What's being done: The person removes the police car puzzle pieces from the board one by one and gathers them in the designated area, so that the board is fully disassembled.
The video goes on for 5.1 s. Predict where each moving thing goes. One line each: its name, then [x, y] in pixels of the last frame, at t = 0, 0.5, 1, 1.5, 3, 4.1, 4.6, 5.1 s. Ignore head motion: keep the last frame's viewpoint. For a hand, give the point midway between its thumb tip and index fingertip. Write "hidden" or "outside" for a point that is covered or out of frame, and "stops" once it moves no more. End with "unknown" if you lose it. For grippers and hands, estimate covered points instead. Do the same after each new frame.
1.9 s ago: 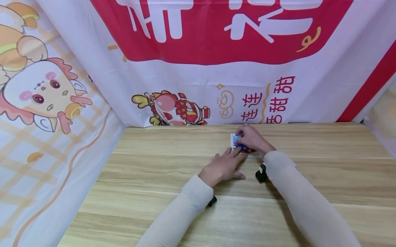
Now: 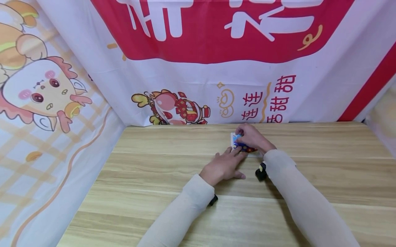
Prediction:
light blue corner puzzle piece: [236, 138] [236, 138] [236, 138] [236, 138] [236, 136] [249, 131] [270, 130] [275, 130]
right hand: [232, 137] [233, 138] [233, 137] [233, 137] [232, 135] [246, 129] [267, 127] [272, 127]

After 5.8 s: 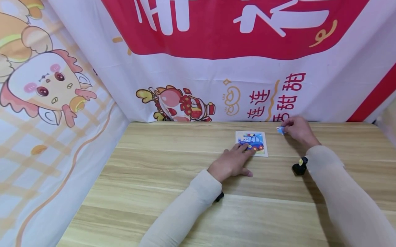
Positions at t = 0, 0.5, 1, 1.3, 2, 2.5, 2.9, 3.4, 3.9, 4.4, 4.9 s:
right hand: [280, 127] [280, 126] [269, 127] [257, 129] [243, 133] [242, 135] [242, 136] [242, 136] stops

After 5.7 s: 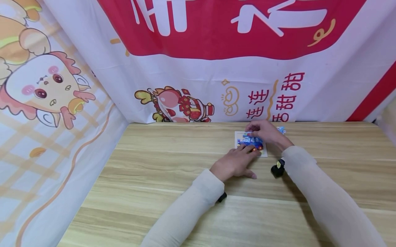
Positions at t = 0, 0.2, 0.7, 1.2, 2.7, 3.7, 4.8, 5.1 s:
puzzle piece with police siren: [249, 134] [249, 134] [249, 134] [252, 131] [296, 130] stops
right hand: [244, 133] [245, 133] [245, 132] [248, 129] [294, 125] [293, 126] [294, 127] [291, 126]

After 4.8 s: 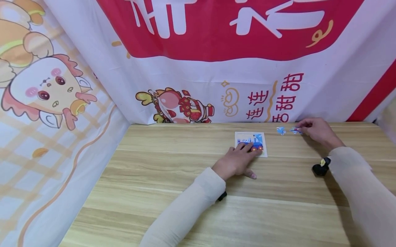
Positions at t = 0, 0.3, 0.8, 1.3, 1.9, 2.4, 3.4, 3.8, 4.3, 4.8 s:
right hand: [294, 128] [291, 127] [274, 128] [258, 132] [252, 135] [251, 137] [252, 138] [252, 136] stops

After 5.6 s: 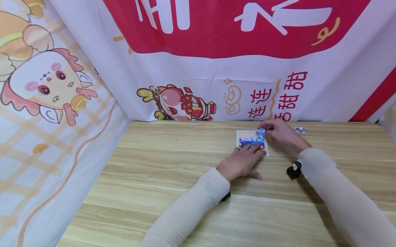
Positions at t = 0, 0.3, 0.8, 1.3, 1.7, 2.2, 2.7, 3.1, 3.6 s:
sky blue corner puzzle piece: [261, 132] [265, 132] [279, 130] [298, 127] [310, 129] [316, 132] stops
right hand: [258, 131] [262, 130] [276, 127] [296, 124] [309, 125] [316, 127] stops

